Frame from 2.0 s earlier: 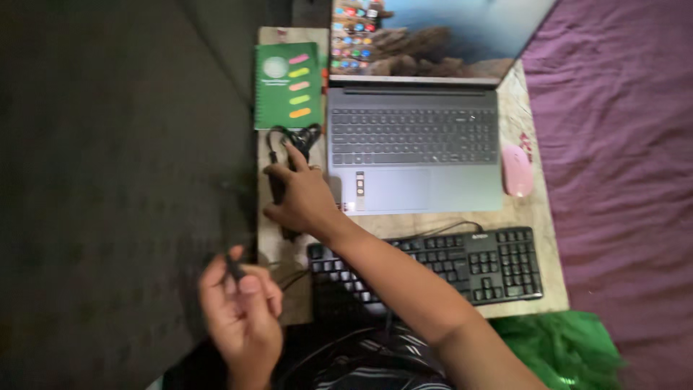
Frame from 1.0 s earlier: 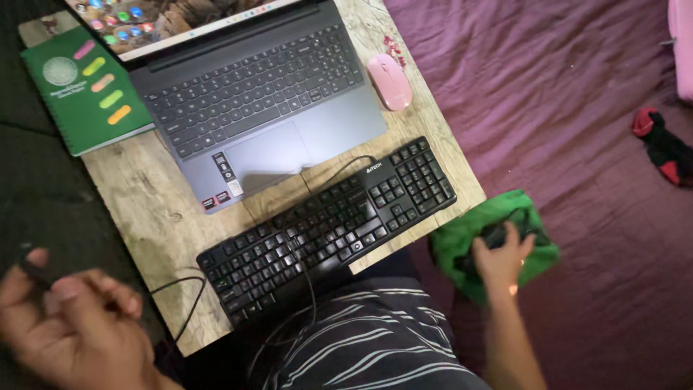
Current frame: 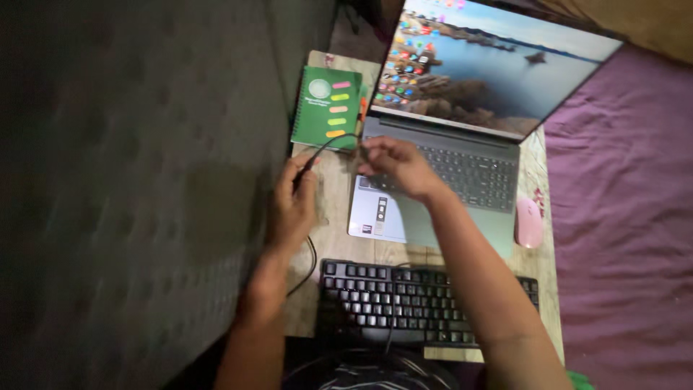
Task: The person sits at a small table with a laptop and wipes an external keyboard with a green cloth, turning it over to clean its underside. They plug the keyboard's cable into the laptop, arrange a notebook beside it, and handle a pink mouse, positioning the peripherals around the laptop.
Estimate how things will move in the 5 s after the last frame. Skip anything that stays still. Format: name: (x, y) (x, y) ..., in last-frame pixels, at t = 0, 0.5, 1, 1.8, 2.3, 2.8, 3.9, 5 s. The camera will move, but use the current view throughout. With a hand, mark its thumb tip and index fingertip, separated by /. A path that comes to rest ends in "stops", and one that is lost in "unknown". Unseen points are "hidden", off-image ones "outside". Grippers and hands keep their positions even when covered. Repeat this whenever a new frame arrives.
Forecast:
black USB keyboard cable: (312, 251) (296, 204) (290, 188) (290, 195) (290, 192) (291, 191) (298, 176) (296, 169)
gray laptop: (444, 146) (444, 146) (444, 146) (443, 143) (445, 144) (451, 144) (448, 137) (443, 132)
left hand: (311, 173)/(314, 159) (378, 167)/(377, 141) (349, 140)/(354, 124) (344, 131)/(343, 129) (346, 139)/(341, 128) (348, 142)/(344, 134) (355, 136)/(353, 124) (352, 141)/(351, 131)
right hand: (373, 156)/(364, 148) (392, 157)/(382, 136) (463, 134)/(463, 127) (521, 156)/(525, 146) (516, 154)/(515, 149) (523, 150)/(515, 157) (389, 148)/(373, 126) (431, 119)/(413, 100)

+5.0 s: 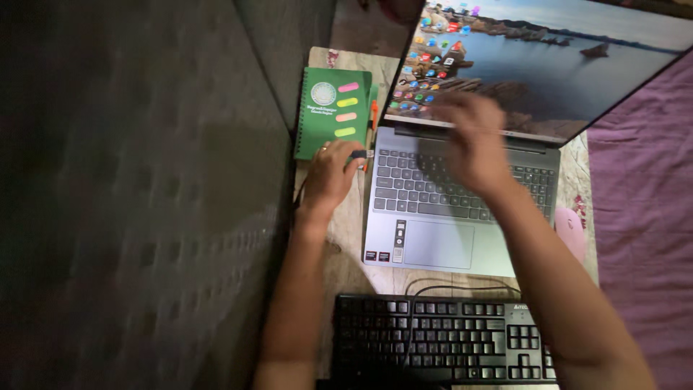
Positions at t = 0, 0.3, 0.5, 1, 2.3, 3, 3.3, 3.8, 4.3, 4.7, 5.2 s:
black USB keyboard cable: (299, 197) (295, 198) (293, 198) (348, 153) (279, 281) (364, 163) (363, 164) (359, 166) (355, 161) stops
gray laptop: (468, 149) (468, 149) (468, 149) (469, 146) (460, 138) (462, 138) stops
left hand: (361, 161)/(360, 149) (360, 162)/(358, 149) (360, 163)/(360, 150) (357, 158)/(353, 147) (368, 164)/(367, 162) (368, 168)/(364, 164) (367, 168)/(361, 165) (366, 166)/(359, 163) (357, 166)/(353, 156) stops
right hand: (456, 137)/(434, 117) (568, 156)/(575, 137) (571, 173)/(582, 160) (561, 174)/(551, 174) (559, 146)/(537, 147) (568, 150)/(543, 148) (567, 149)/(542, 147) (568, 152)/(542, 150) stops

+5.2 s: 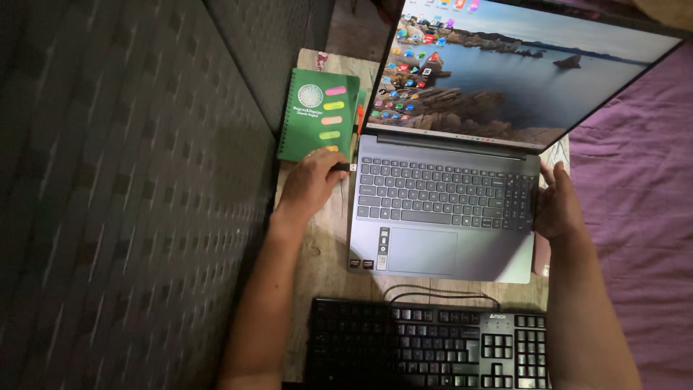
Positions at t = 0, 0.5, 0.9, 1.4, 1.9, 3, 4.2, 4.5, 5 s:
black USB keyboard cable: (342, 167) (343, 168) (343, 168) (344, 168) (342, 169) (268, 229) (263, 270) (262, 269) (272, 282)
left hand: (344, 172)/(342, 162) (344, 174)/(346, 161) (344, 173)/(346, 161) (347, 173)/(348, 161) (347, 172)/(348, 149) (334, 188)/(349, 191) outside/(306, 389) outside (272, 335)/(270, 305)
right hand: (560, 166)/(531, 162) (561, 165)/(530, 159) (559, 164)/(529, 159) (558, 166)/(527, 161) (558, 168)/(526, 162) (552, 179)/(532, 176) (408, 313)/(392, 306) (410, 300)/(400, 301) (392, 293)/(381, 288)

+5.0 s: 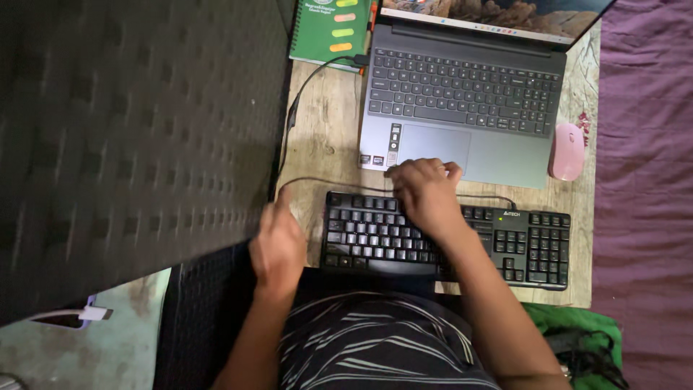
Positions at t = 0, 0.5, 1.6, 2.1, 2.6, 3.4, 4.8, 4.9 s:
black USB keyboard cable: (288, 183) (284, 185) (282, 190) (277, 183) (277, 195) (319, 188) (312, 179) (310, 178)
left hand: (287, 215)/(285, 188) (288, 225)/(283, 195) (293, 223)/(278, 196) (291, 226)/(277, 194) (284, 238)/(274, 220) (319, 62)/(314, 70) (313, 57)/(311, 62) (314, 57)/(310, 60)
right hand: (402, 184)/(391, 178) (295, 165)/(283, 160) (295, 119)/(278, 106) (328, 188)/(322, 183) (333, 180)/(334, 182) (339, 95)/(330, 66) (335, 88)/(332, 87) (338, 89)/(338, 88)

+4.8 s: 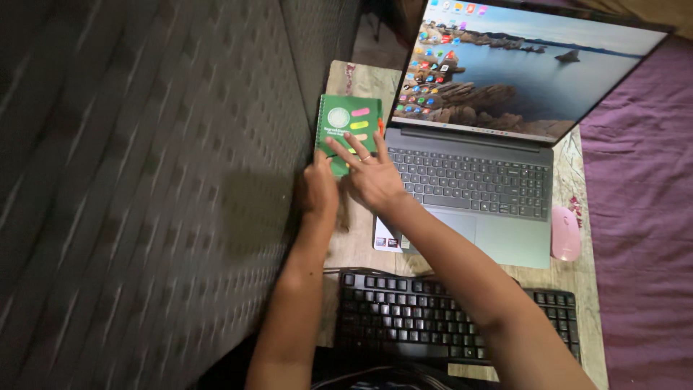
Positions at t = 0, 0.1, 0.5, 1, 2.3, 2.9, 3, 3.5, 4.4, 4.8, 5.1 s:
black USB keyboard cable: (330, 270) (329, 269) (328, 275) (312, 184) stops
green spiral notebook with orange pen: (348, 134) (347, 139) (348, 157) (344, 191) (348, 235) (361, 218) (371, 228) (418, 265) (459, 278) (478, 319) (382, 259)
left hand: (328, 157)/(326, 160) (328, 157)/(325, 159) (330, 158)/(324, 158) (334, 219)/(343, 201) (312, 236)/(309, 223) (335, 262)/(328, 247) (336, 283)/(330, 272) (379, 362)/(387, 345) (370, 316)/(363, 292) (444, 336)/(437, 303) (359, 271)/(331, 244)
right hand: (350, 185)/(347, 183) (353, 186)/(351, 184) (352, 202)/(348, 193) (348, 241)/(346, 230) (387, 262)/(382, 252) (390, 258)/(371, 248) (398, 253)/(366, 248) (431, 267)/(409, 252) (482, 283)/(485, 248) (503, 316)/(509, 276) (400, 264)/(418, 218)

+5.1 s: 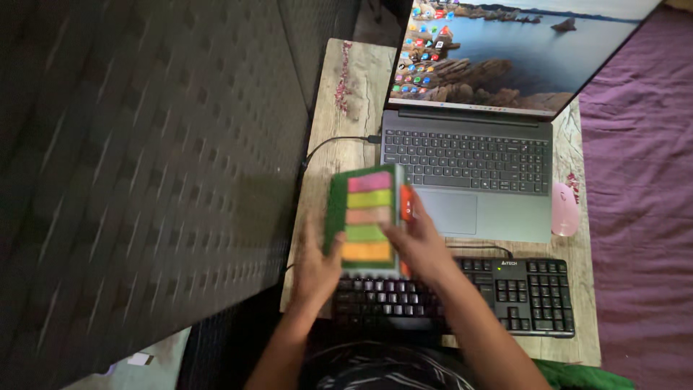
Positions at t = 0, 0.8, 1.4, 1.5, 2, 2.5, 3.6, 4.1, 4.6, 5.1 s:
black USB keyboard cable: (305, 161) (305, 161) (305, 161) (305, 161) (305, 161) (305, 161) (305, 161) (296, 150) (302, 131) (298, 128)
green spiral notebook with orange pen: (365, 220) (332, 194) (335, 189) (335, 189) (335, 189) (335, 189) (322, 191) (323, 192) (319, 186) (321, 184)
left hand: (344, 234)/(318, 210) (343, 228)/(328, 195) (369, 134)/(361, 109) (373, 103)/(362, 83) (370, 82)/(382, 83) (356, 158)/(350, 134) (355, 215)/(342, 182) (348, 217)/(341, 189) (344, 214)/(338, 182) (345, 209)/(339, 177)
right hand: (384, 228)/(403, 185) (375, 214)/(375, 182) (549, 163)/(545, 154) (544, 160)/(537, 152) (548, 155)/(536, 152) (559, 164)/(563, 153) (436, 203)/(438, 186) (293, 165)/(298, 158) (302, 140)/(303, 129) (375, 132)/(371, 118)

